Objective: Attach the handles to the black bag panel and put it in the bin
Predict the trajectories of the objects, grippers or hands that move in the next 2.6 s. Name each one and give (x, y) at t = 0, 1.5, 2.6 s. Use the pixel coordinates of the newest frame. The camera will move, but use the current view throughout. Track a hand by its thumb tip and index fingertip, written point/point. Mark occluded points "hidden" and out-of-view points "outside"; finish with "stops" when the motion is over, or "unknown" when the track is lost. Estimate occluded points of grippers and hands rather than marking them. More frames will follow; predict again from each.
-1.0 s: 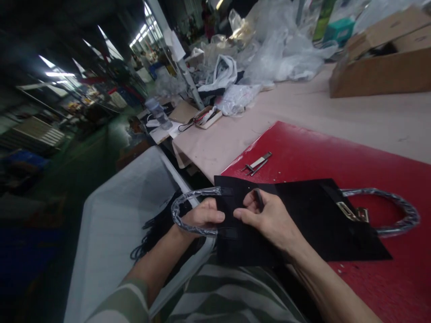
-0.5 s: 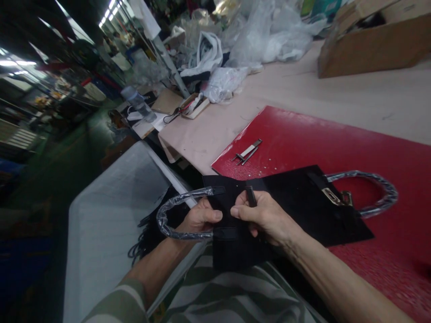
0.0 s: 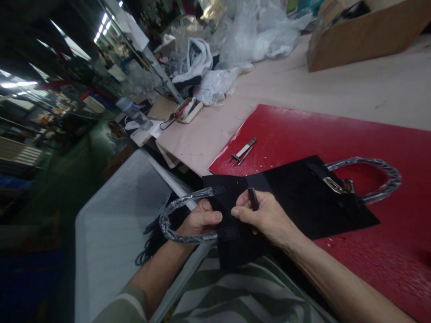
black bag panel with handles: (280, 196) hidden (340, 199)
flat metal pronged punch: (254, 200) (391, 209) outside
right hand: (230, 212)/(237, 209) (399, 226)/(393, 214) (351, 266)/(323, 243)

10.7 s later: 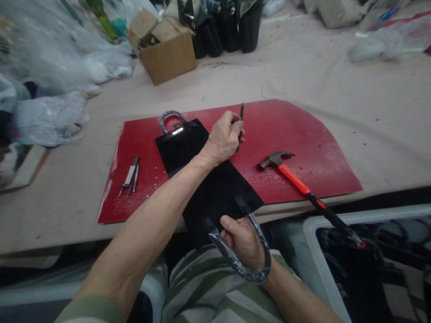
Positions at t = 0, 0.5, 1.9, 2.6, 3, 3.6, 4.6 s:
black bag panel with handles: (207, 185) (195, 167) (191, 171) (191, 167) (188, 168) stops
flat metal pronged punch: (240, 124) (156, 205) (145, 193) (136, 200) (137, 207) (135, 212) (151, 208)
left hand: (240, 121)/(243, 123) (164, 198)/(164, 195) (164, 195)/(159, 192) (142, 199)/(143, 195) (138, 207)/(143, 201) (139, 205)/(142, 208) (157, 207)/(156, 199)
right hand: (221, 215)/(223, 242) (220, 215)/(224, 243) (215, 217)/(221, 246) (212, 216)/(223, 244) (210, 219)/(223, 245) stops

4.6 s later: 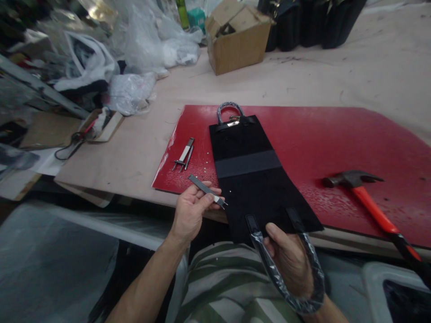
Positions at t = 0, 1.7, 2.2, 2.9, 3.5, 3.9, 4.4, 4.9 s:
flat metal pronged punch: (207, 191) (243, 189) (246, 190) (249, 187) (250, 185) (247, 184) (248, 186) (252, 187)
left hand: (216, 193)/(210, 184) (256, 192)/(246, 189) (261, 195)/(249, 190) (262, 190)/(253, 187) (262, 186)/(254, 186) (260, 184)/(251, 185) (261, 185)/(252, 187) (266, 188)/(255, 187)

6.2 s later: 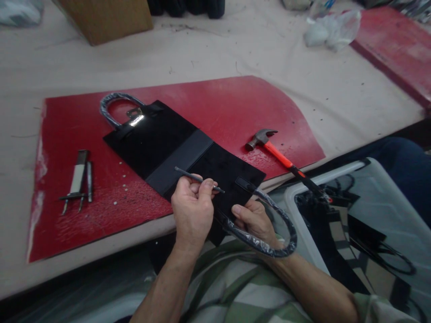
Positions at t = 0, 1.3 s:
flat metal pronged punch: (198, 179) (200, 197)
left hand: (212, 177)/(205, 178) (215, 195)/(206, 194)
right hand: (232, 206)/(231, 213) (234, 203)/(241, 222)

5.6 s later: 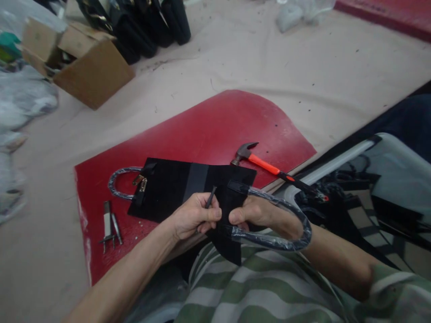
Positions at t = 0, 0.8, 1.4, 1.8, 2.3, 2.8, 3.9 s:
flat metal pronged punch: (210, 198) (222, 195) (222, 195) (221, 193) (224, 192) (228, 193) (226, 196)
left hand: (226, 213)/(214, 212) (235, 211)/(227, 209) (232, 210)/(227, 210) (235, 204)/(228, 210) (238, 199)/(228, 209) (240, 200)/(234, 210) (238, 207)/(230, 211)

